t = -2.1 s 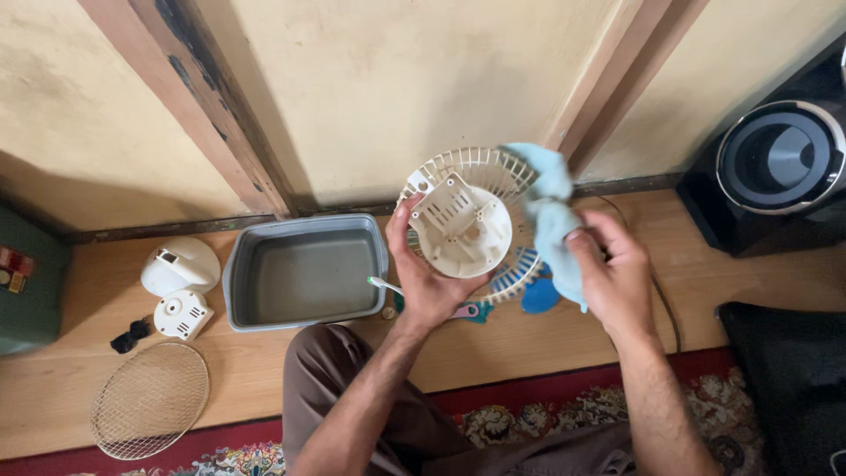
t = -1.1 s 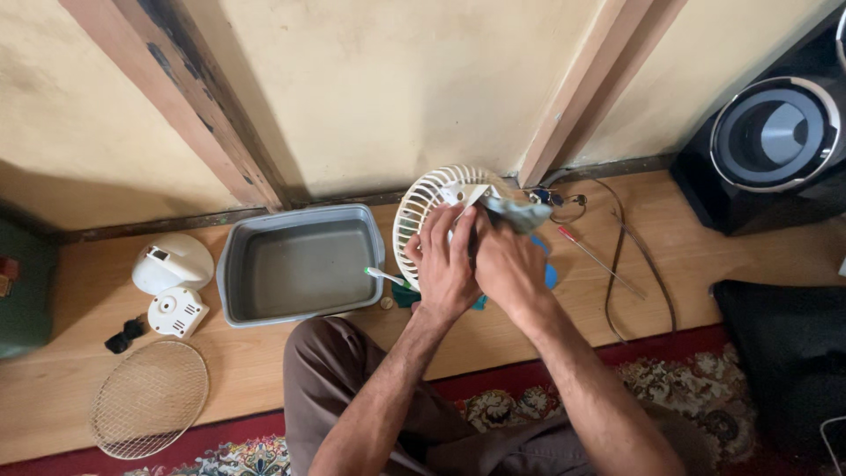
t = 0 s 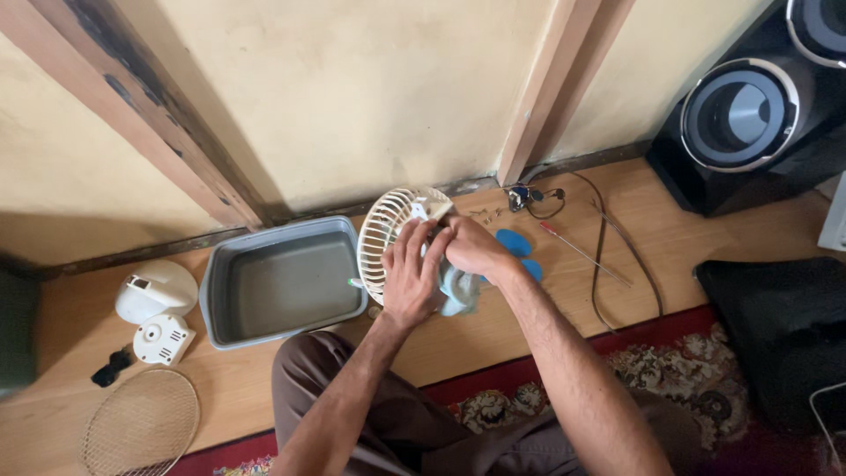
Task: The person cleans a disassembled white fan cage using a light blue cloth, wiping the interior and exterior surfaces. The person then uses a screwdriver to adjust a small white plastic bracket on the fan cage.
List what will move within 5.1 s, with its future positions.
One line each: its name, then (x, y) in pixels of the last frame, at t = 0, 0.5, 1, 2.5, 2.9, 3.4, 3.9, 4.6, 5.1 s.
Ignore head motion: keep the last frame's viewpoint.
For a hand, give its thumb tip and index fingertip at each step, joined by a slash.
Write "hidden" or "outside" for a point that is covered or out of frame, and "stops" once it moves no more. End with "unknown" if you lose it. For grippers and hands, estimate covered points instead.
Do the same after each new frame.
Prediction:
white plastic fan cage: (410, 231) (401, 218) (410, 226) (464, 245) (492, 226) (478, 221) (449, 227) (447, 233) (446, 240)
light blue cloth: (459, 286) (453, 275) (462, 291) (529, 240) (543, 256) (534, 261) (489, 238) (497, 226) (493, 236)
left hand: (439, 271)/(448, 230) (432, 259)/(443, 222) (433, 268)/(445, 226) (479, 299)/(434, 221) (495, 277)/(457, 213) (449, 246)/(445, 237) (436, 240)/(427, 224) (433, 246)/(425, 230) (432, 251)/(423, 236)
right hand: (445, 242)/(425, 231) (436, 234)/(423, 219) (439, 242)/(440, 239) (517, 243)/(529, 195) (539, 228)/(558, 191) (528, 226)/(560, 194) (523, 286)/(499, 273) (490, 306)/(491, 280) (513, 292)/(496, 273)

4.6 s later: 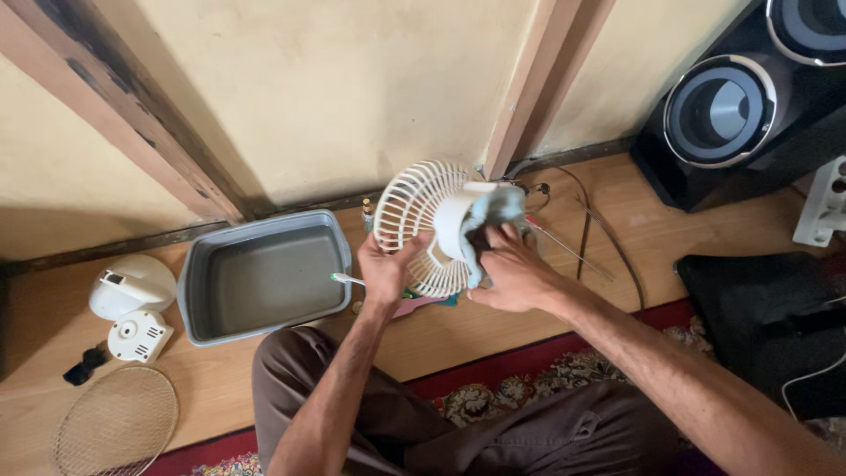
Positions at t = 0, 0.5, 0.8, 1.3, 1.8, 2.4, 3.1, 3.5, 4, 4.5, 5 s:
white plastic fan cage: (439, 227) (437, 235) (431, 241) (423, 236) (426, 248) (423, 249) (420, 250) (415, 249) (423, 241) (412, 239) (410, 253)
light blue cloth: (489, 222) (485, 232) (492, 262) (483, 226) (488, 226) (486, 224) (487, 227) (469, 245) (551, 234) (466, 252) (458, 262)
left hand: (424, 240)/(417, 224) (423, 245)/(414, 230) (407, 249)/(401, 234) (399, 242)/(395, 231) (412, 250)/(407, 238) (402, 251)/(396, 239) (399, 255)/(395, 245) (389, 255)/(384, 243) (385, 248)/(382, 248) (396, 255)/(395, 247) (397, 266)/(396, 259)
right hand: (480, 301)/(481, 276) (503, 289)/(486, 269) (508, 272)/(497, 265) (493, 236)/(478, 229) (486, 265)/(478, 252) (467, 276)/(458, 274) (457, 284)/(456, 288) (492, 244)/(485, 253) (561, 187)/(533, 168) (460, 262)/(452, 245) (452, 266)/(436, 253)

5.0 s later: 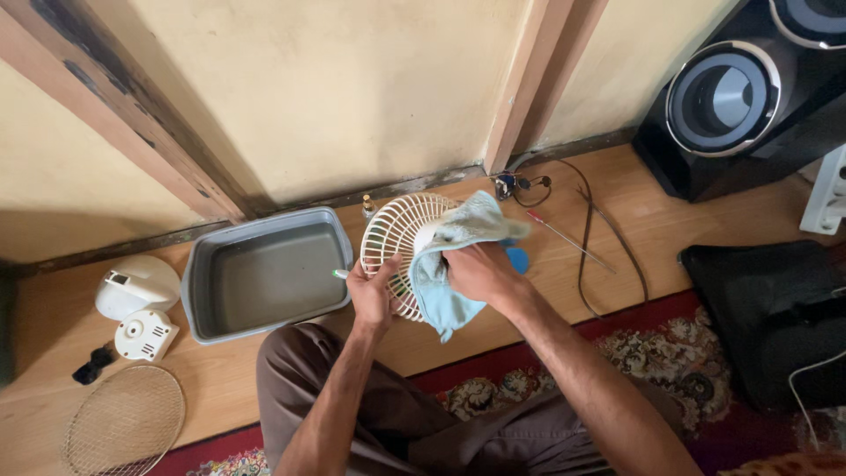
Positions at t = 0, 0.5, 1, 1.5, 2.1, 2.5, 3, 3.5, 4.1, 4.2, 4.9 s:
white plastic fan cage: (407, 246) (411, 242) (421, 226) (430, 237) (420, 253) (433, 250) (446, 221) (447, 233) (438, 241) (442, 244) (429, 244)
light blue cloth: (456, 254) (463, 251) (476, 250) (483, 248) (530, 261) (487, 284) (496, 249) (477, 301) (537, 268) (548, 267) (529, 294)
left hand: (395, 258)/(393, 252) (398, 254)/(390, 245) (437, 261)/(430, 252) (444, 278)/(432, 273) (364, 258)/(377, 255) (387, 256)/(396, 254) (496, 285)/(471, 244) (413, 232)/(438, 228) (418, 245)/(429, 246) (422, 238)/(433, 237) (440, 256)/(433, 251)
right hand: (450, 257)/(433, 245) (459, 263)/(446, 251) (468, 251)/(467, 242) (479, 245)/(481, 234) (544, 234)/(556, 212) (503, 232)/(510, 232) (496, 243)/(508, 237) (508, 265)/(509, 257) (566, 230)/(567, 215) (569, 230)/(570, 215) (542, 261)/(540, 253)

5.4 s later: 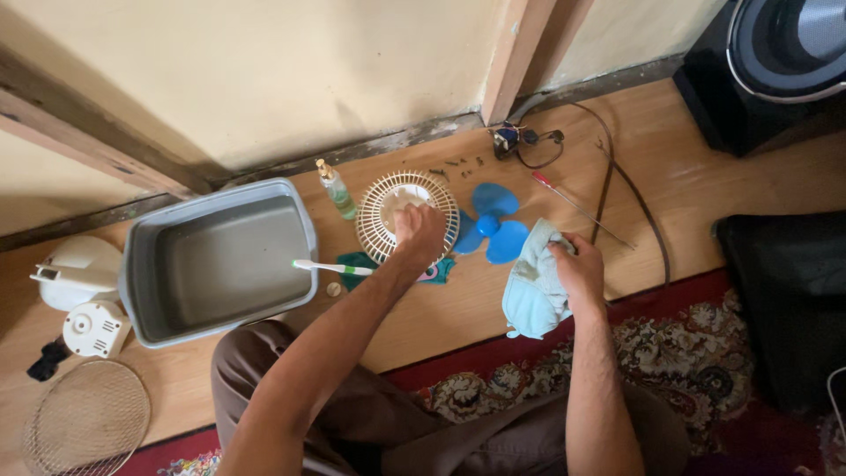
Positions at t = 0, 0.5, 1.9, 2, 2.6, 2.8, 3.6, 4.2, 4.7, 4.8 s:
light blue cloth: (537, 282) (536, 278) (543, 268) (548, 258) (535, 267) (551, 252) (554, 290) (548, 268) (574, 272) (574, 272)
blue fan blade: (488, 226) (511, 217) (541, 278) (545, 279) (518, 269) (511, 252) (496, 244) (495, 249) (497, 241) (508, 247)
left hand: (434, 228)/(432, 222) (495, 223)/(481, 176) (521, 253)/(526, 232) (513, 252)/(522, 230) (469, 239)/(472, 218) (459, 233)/(456, 210) (458, 239)/(445, 234) (487, 243)/(443, 222) (507, 261)/(479, 230) (515, 264)/(498, 234)
right hand: (550, 243)/(551, 238) (548, 243)/(549, 239) (560, 212)/(559, 219) (581, 208)/(581, 214) (548, 210)/(545, 217) (580, 208)/(564, 209) (530, 272)/(547, 256) (540, 245)/(560, 231) (553, 226)/(567, 216) (575, 221)/(586, 214)

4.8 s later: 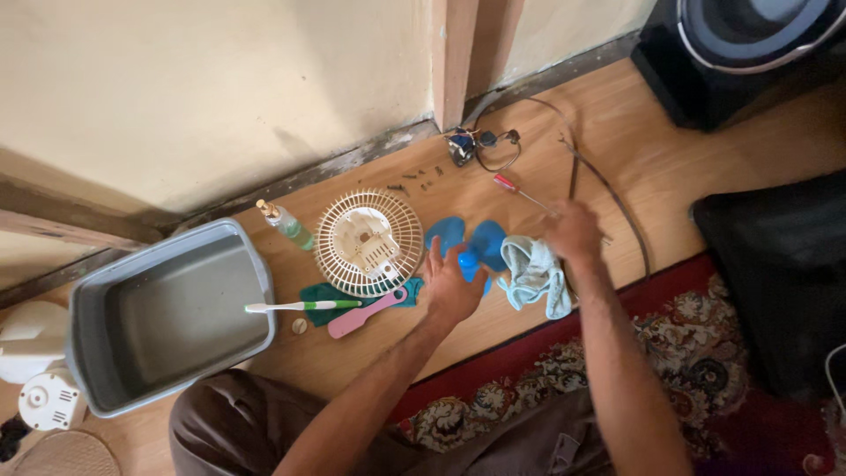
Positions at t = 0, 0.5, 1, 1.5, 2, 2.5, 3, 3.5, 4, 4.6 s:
brown power cable: (613, 196) (604, 188) (614, 200) (623, 214) (550, 358) outside outside (231, 459) (243, 389) (247, 376)
left hand: (484, 272)/(463, 243) (516, 273)/(508, 259) (539, 274)/(532, 260) (548, 274)/(534, 239) (485, 250)/(475, 239) (389, 298)/(383, 287) (383, 314)/(379, 329) (387, 272)/(398, 297) (381, 291)/(364, 265) (391, 279)/(388, 278)
right hand: (542, 219)/(553, 210) (589, 221)/(604, 197) (603, 212)/(605, 193) (614, 208)/(620, 200) (585, 235)/(583, 222) (562, 244)/(567, 219) (517, 213)/(513, 191) (406, 257)/(398, 248) (407, 246)/(406, 242) (405, 271)/(397, 273)

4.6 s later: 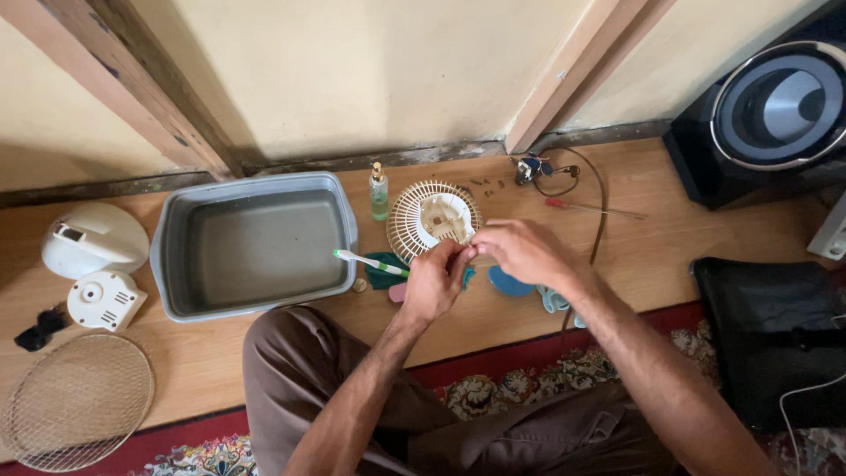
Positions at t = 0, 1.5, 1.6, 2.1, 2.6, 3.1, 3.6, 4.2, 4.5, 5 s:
white plastic fan cage: (435, 222) (435, 222) (435, 222) (432, 223) (446, 209) (506, 156) (520, 136) (537, 111) (536, 107) (574, 100)
brown power cable: (471, 243) (466, 267) (470, 260) (521, 311) (526, 308) (559, 217) (547, 211) (559, 169) (566, 166) (553, 200)
left hand: (471, 254)/(464, 254) (443, 265)/(453, 286) (445, 266)/(441, 280) (453, 265)/(447, 250) (447, 241)/(455, 232) (465, 237)/(475, 218) (473, 231)/(483, 213) (474, 220)/(429, 191) (497, 224)/(496, 204) (483, 190)/(478, 167)
right hand: (482, 251)/(472, 252) (471, 269)/(468, 263) (473, 260)/(471, 252) (475, 250)/(471, 246) (488, 244)/(481, 239) (530, 217)/(528, 202) (523, 202)/(530, 188) (558, 173)/(568, 159) (568, 170)/(577, 157) (549, 207)/(556, 190)

